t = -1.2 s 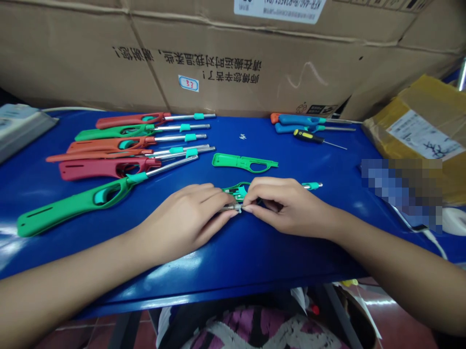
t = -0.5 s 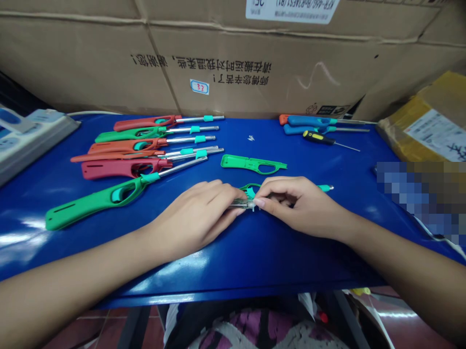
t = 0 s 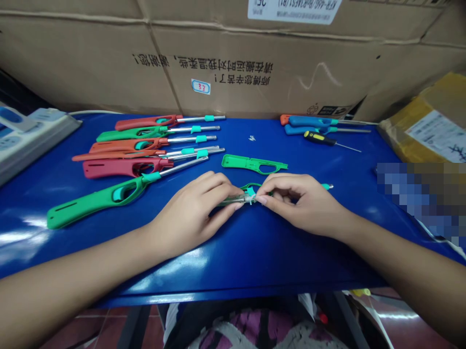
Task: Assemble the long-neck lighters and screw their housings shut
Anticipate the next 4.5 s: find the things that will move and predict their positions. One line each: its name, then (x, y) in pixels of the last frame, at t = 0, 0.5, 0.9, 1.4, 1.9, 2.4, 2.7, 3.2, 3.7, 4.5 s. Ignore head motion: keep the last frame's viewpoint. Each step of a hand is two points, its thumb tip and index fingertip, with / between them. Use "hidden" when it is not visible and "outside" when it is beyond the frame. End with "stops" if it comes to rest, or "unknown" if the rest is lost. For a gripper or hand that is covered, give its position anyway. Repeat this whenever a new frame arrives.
left hand: (239, 206)/(243, 199) (227, 201)/(235, 195) (225, 204)/(231, 200) (227, 202)/(227, 200) (228, 199)/(230, 198) (227, 201)/(232, 192) (227, 203)/(245, 188) (227, 201)/(250, 189) (230, 202)/(251, 189) (230, 202)/(250, 195)
right hand: (259, 198)/(257, 204) (261, 201)/(248, 188) (259, 203)/(241, 194) (260, 215)/(237, 201) (258, 214)/(236, 199) (266, 195)/(251, 177) (288, 200)/(280, 189) (273, 193)/(279, 195) (276, 185)/(266, 177) (285, 166)/(284, 166)

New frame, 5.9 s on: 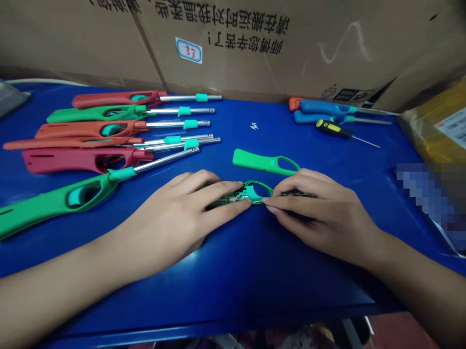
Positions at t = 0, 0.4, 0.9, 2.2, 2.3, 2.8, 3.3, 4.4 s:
green long-neck lighter: (254, 193) (254, 192) (254, 193) (256, 194) (257, 195) (258, 200) (257, 206) (258, 196)
green housing half: (265, 163) (265, 163) (265, 163) (265, 163) (268, 165) (276, 164) (250, 189) (244, 195)
left hand: (220, 215)/(250, 203) (220, 213)/(251, 201) (218, 213)/(249, 199) (224, 212)/(248, 201) (226, 212)/(249, 200) (225, 206)/(228, 199) (225, 206)/(233, 174) (219, 210)/(226, 192)
right hand: (275, 208)/(264, 210) (278, 207)/(267, 210) (277, 207)/(268, 213) (286, 188)/(277, 190) (290, 176)/(281, 171) (291, 176)/(293, 176) (279, 194)/(280, 193) (270, 202)/(270, 188)

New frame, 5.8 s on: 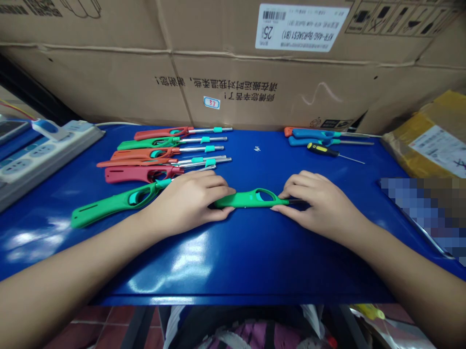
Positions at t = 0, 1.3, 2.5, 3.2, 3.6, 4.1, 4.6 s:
green long-neck lighter: (261, 199) (267, 198) (261, 183) (261, 192) (265, 199) (263, 194) (266, 192)
green housing half: (250, 199) (252, 197) (246, 182) (248, 194) (251, 200) (248, 193) (252, 191)
left hand: (233, 207)/(235, 195) (245, 197)/(236, 213) (234, 180)/(230, 186) (241, 194)/(240, 204) (246, 204)/(245, 214) (241, 202)/(248, 191) (236, 200)/(239, 182)
right hand: (275, 207)/(282, 203) (272, 209)/(262, 184) (327, 188)/(317, 186) (293, 199)/(284, 193) (291, 205)/(283, 203) (278, 200)/(279, 197) (286, 189)/(291, 192)

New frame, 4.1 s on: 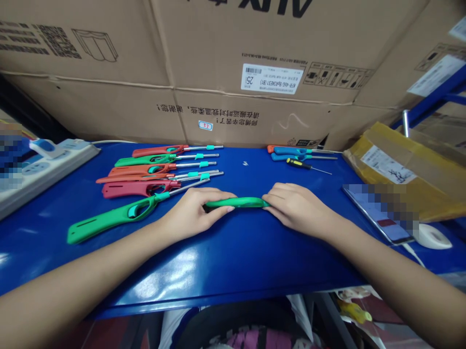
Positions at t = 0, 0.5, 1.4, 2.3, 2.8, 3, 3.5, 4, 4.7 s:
green long-neck lighter: (253, 202) (255, 200) (252, 196) (252, 206) (252, 207) (252, 201) (258, 205) (261, 206) (265, 207)
green housing half: (240, 202) (243, 200) (241, 197) (244, 206) (244, 208) (242, 201) (245, 204) (248, 206) (253, 207)
black and yellow screwdriver: (306, 166) (306, 166) (306, 166) (306, 166) (306, 166) (306, 166) (306, 166) (297, 169) (269, 165)
left hand: (234, 209)/(240, 200) (230, 208)/(232, 193) (230, 209)/(232, 199) (233, 217)/(242, 205) (237, 215)/(246, 202) (235, 207)/(239, 192) (231, 211)/(239, 197) (230, 215)/(238, 202) (235, 220)/(242, 204)
right hand: (265, 206)/(266, 204) (271, 197)/(276, 199) (268, 195)/(272, 198) (265, 205)/(269, 211) (260, 211)/(256, 208) (264, 203)/(258, 199) (269, 193)/(265, 183) (291, 171)/(291, 167) (274, 172)/(268, 162)

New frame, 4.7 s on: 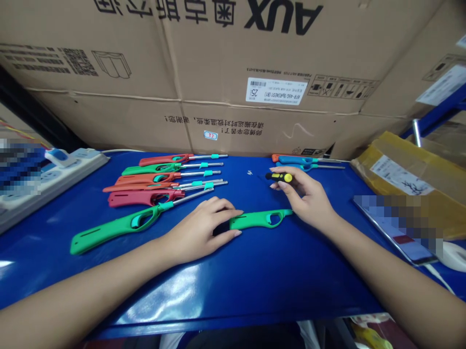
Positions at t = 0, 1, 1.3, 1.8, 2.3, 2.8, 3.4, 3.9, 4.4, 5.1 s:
black and yellow screwdriver: (275, 176) (274, 176) (279, 174) (279, 187) (279, 190) (277, 191) (271, 192) (274, 191) (277, 190) (277, 197)
small silver screw: hidden (252, 174) (254, 177) (235, 207) (237, 211) (238, 213) (238, 209) (238, 209) (237, 211) (236, 218)
left hand: (239, 233)/(247, 215) (237, 232)/(247, 215) (238, 232)/(248, 214) (239, 216)/(239, 221) (237, 216)/(242, 215) (239, 215)/(241, 216) (226, 211)/(238, 205) (233, 213)/(238, 205) (237, 216)/(240, 214) (236, 220)/(236, 219)
right hand: (279, 183)/(273, 172) (279, 183)/(273, 171) (289, 176)/(283, 166) (306, 174)/(294, 172) (306, 175)/(293, 174) (304, 176)/(291, 174) (290, 180)/(282, 177) (296, 179)/(285, 175) (302, 175)/(289, 174) (302, 189)/(291, 180)

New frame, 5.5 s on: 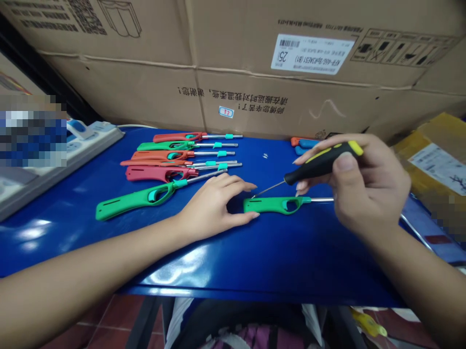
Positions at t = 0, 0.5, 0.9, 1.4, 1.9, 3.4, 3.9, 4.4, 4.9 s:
green housing half: (273, 205) (277, 211) stops
black and yellow screwdriver: (306, 172) (296, 186) (296, 189) (296, 193) (295, 191) (287, 182) (285, 184) (282, 186) (281, 183)
small silver screw: (253, 198) (251, 213) (251, 213) (251, 213) (252, 214) (255, 212) hidden hidden hidden
left hand: (257, 215)/(257, 191) (262, 227)/(265, 207) (263, 229)/(266, 208) (263, 229)/(265, 208) (263, 229)/(265, 208) (259, 225)/(266, 211) stops
right hand: (337, 155)/(323, 149) (320, 169)/(307, 163) unknown

